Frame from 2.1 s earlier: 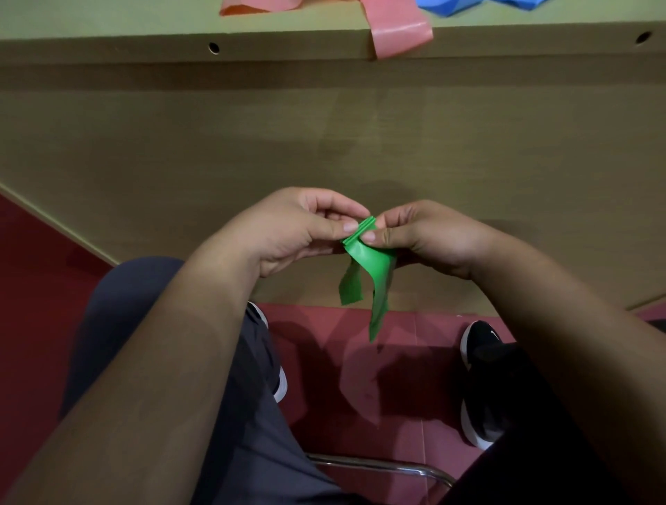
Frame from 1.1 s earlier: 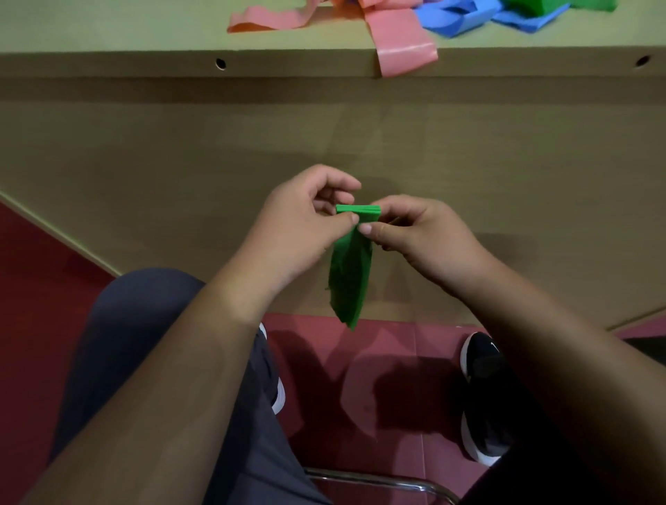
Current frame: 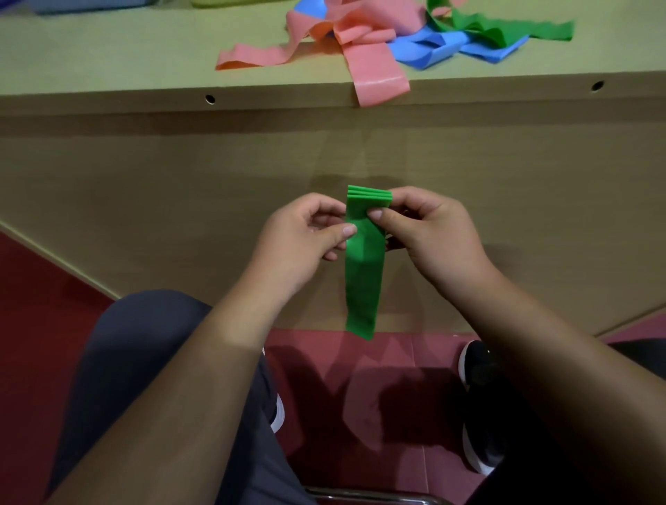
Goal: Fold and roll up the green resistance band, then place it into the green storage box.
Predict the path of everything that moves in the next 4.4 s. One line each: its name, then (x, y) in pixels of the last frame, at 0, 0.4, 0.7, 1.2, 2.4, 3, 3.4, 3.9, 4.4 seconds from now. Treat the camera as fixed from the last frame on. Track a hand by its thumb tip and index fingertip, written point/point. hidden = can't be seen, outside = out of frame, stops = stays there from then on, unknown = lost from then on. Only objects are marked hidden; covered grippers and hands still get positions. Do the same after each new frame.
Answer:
folded green resistance band bundle: (365, 253) (365, 243) (367, 250) (373, 236) (497, 181) (555, 185) (562, 173) (493, 253) (416, 265)
single green resistance band: (497, 28) (497, 28) (497, 28) (497, 28) (497, 28) (544, 21) outside (428, 198) (346, 320)
left hand: (348, 232)/(346, 216) (348, 230)/(345, 215) (349, 229)/(346, 216) (362, 237)/(357, 219) (491, 39)/(506, 27) (492, 3)/(519, 1) outside (377, 223)/(392, 204) (332, 240)/(340, 227)
right hand: (377, 215)/(369, 212) (378, 212)/(371, 209) (378, 212)/(372, 210) (386, 204)/(378, 203) (532, 87)/(524, 88) (597, 87)/(586, 100) (595, 84)/(589, 97) (480, 174)/(483, 189) (408, 219)/(400, 215)

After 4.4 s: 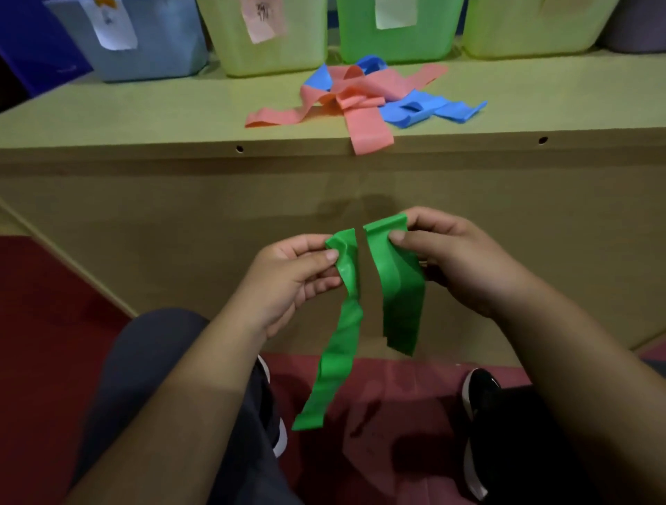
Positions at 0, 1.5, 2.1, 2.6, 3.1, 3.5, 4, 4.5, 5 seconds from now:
folded green resistance band bundle: (401, 279) (376, 261) (380, 274) (396, 278) (428, 297) (421, 307) (401, 286) (392, 297) (378, 292)
single green resistance band: (343, 328) (349, 261) (355, 276) (352, 273) (366, 300) (361, 311) (365, 305) (356, 293) (347, 290)
left hand: (333, 258)/(340, 248) (328, 249)/(340, 235) (346, 275)/(353, 248) (337, 243)/(337, 230) (343, 302)/(321, 282) (349, 304)/(312, 282) (344, 283)/(356, 258) (349, 256)/(352, 259) (344, 255)/(347, 259)
right hand: (394, 241)/(386, 237) (383, 236)/(377, 240) (386, 232)/(381, 237) (383, 255)/(387, 259) (407, 279)/(407, 287) (396, 288)/(398, 299) (395, 256)/(383, 257) (378, 263)/(376, 263) (377, 272)/(373, 274)

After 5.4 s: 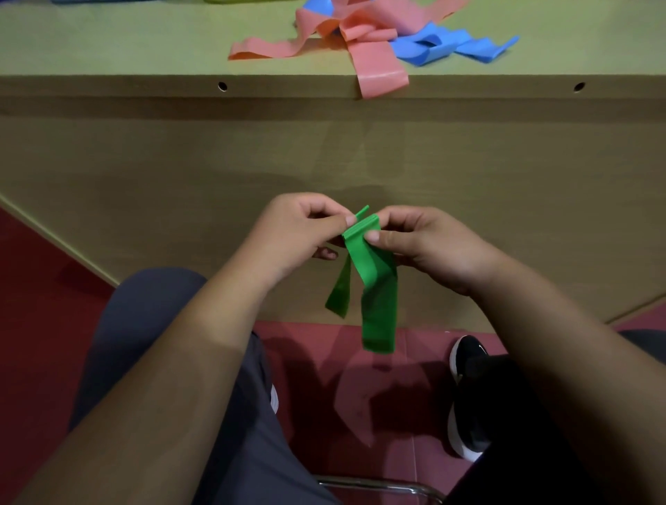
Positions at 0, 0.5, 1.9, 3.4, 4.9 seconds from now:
folded green resistance band bundle: (378, 276) (378, 263) (378, 262) (370, 240) (365, 255)
single green resistance band: (342, 276) (357, 280) hidden hidden hidden
left hand: (348, 220)/(351, 224) (352, 225)/(356, 228) (348, 240)/(368, 221) (357, 219)/(361, 208) (368, 207)/(369, 199)
right hand: (370, 237)/(365, 240) (372, 235)/(367, 239) (379, 227)/(373, 222) (386, 201)/(384, 198) (386, 196)/(380, 211)

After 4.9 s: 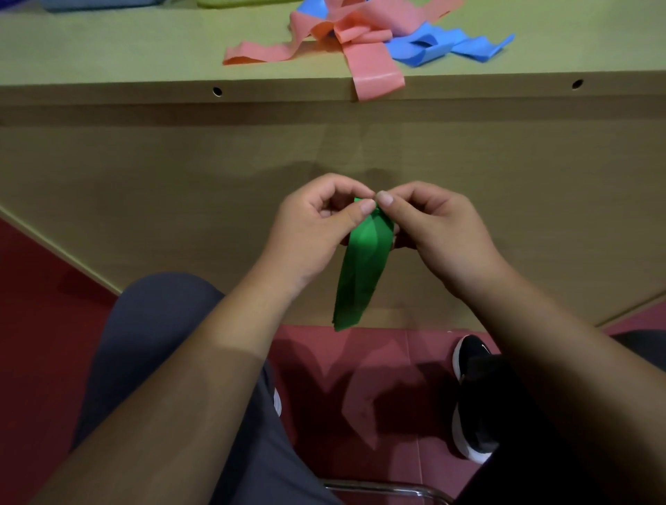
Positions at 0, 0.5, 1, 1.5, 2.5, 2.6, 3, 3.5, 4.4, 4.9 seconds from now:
folded green resistance band bundle: (364, 258) (370, 257) (365, 258) (365, 260) (393, 244) (396, 242) (390, 226) (392, 230) (397, 236) (396, 242)
left hand: (367, 210)/(367, 202) (364, 218)/(363, 204) (361, 224)/(362, 202) (366, 218)/(364, 205) (380, 238)/(375, 222) (380, 240)/(373, 222) (370, 231)/(368, 215) (377, 229)/(376, 224) (386, 208)/(390, 217) (394, 207)/(394, 215)
right hand: (385, 198)/(379, 214) (379, 211)/(377, 202) (377, 219)/(377, 203) (380, 221)/(381, 197) (404, 197)/(405, 175) (406, 195)/(408, 174) (406, 195)/(407, 174) (409, 190)/(413, 171) (407, 194)/(413, 173) (405, 196)/(410, 181)

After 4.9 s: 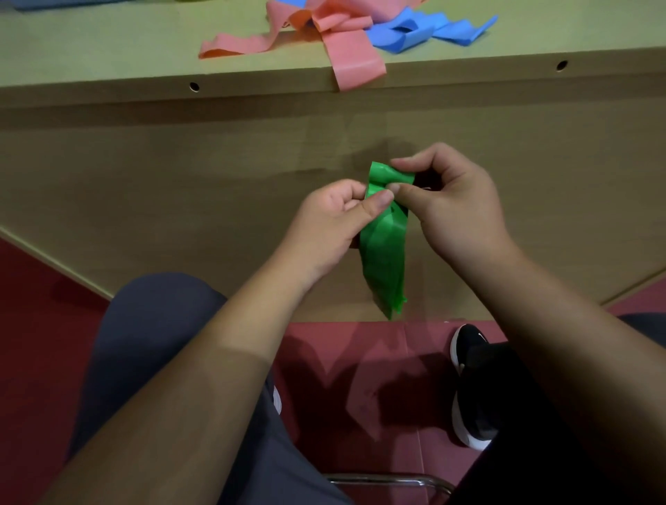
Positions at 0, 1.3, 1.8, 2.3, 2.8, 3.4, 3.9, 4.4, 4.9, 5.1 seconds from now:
folded green resistance band bundle: (385, 234) (372, 241) (373, 237) (381, 231) (378, 232) (367, 231) (365, 237) (363, 233) stops
left hand: (381, 199)/(382, 207) (369, 191)/(377, 195) (372, 198)/(370, 186) (379, 223)/(363, 202) (374, 212)/(358, 209) (362, 204)/(353, 205) (357, 209)/(350, 200) (356, 207)/(354, 191) (359, 200)/(359, 176) (356, 200)/(353, 175)
right hand: (392, 187)/(396, 172) (391, 205)/(390, 182) (392, 187)/(386, 184) (394, 187)/(389, 185) (398, 181)/(390, 188) (385, 193)/(386, 182) (382, 193)/(386, 179) (381, 196)/(386, 181) (383, 191)/(383, 178) (384, 188)/(378, 184)

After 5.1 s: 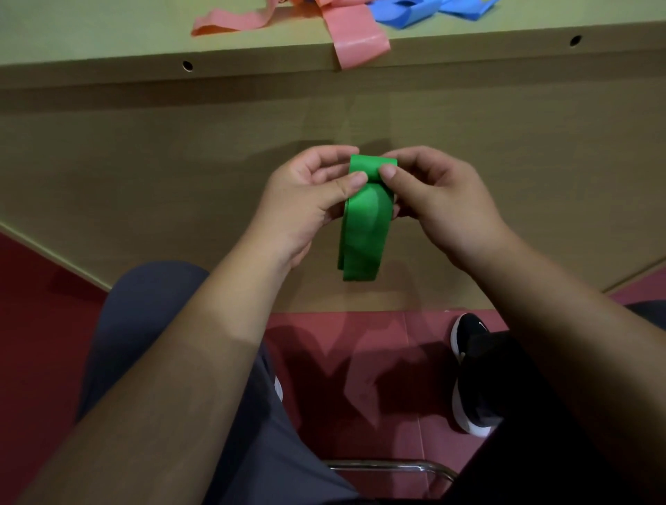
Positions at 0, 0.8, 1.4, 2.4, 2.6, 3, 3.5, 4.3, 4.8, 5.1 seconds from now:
folded green resistance band bundle: (366, 216) (372, 210) (386, 193) (378, 194) (385, 191) (382, 192) (376, 203) (366, 211) stops
left hand: (358, 185)/(355, 160) (367, 192)/(360, 174) (372, 204)/(362, 199) (365, 198)/(356, 199) (367, 199)/(358, 197) (368, 193)/(369, 168) (372, 177)/(377, 183) (366, 180)/(374, 182) (368, 177)/(374, 184) (370, 178)/(377, 173)
right hand: (388, 173)/(380, 169) (395, 171)/(398, 149) (399, 166)/(406, 143) (403, 161)/(408, 140) (411, 152)/(414, 137) (411, 156)/(417, 134) (401, 166)/(409, 142) (394, 182)/(404, 159) (394, 167)/(397, 155) (391, 177)/(388, 161)

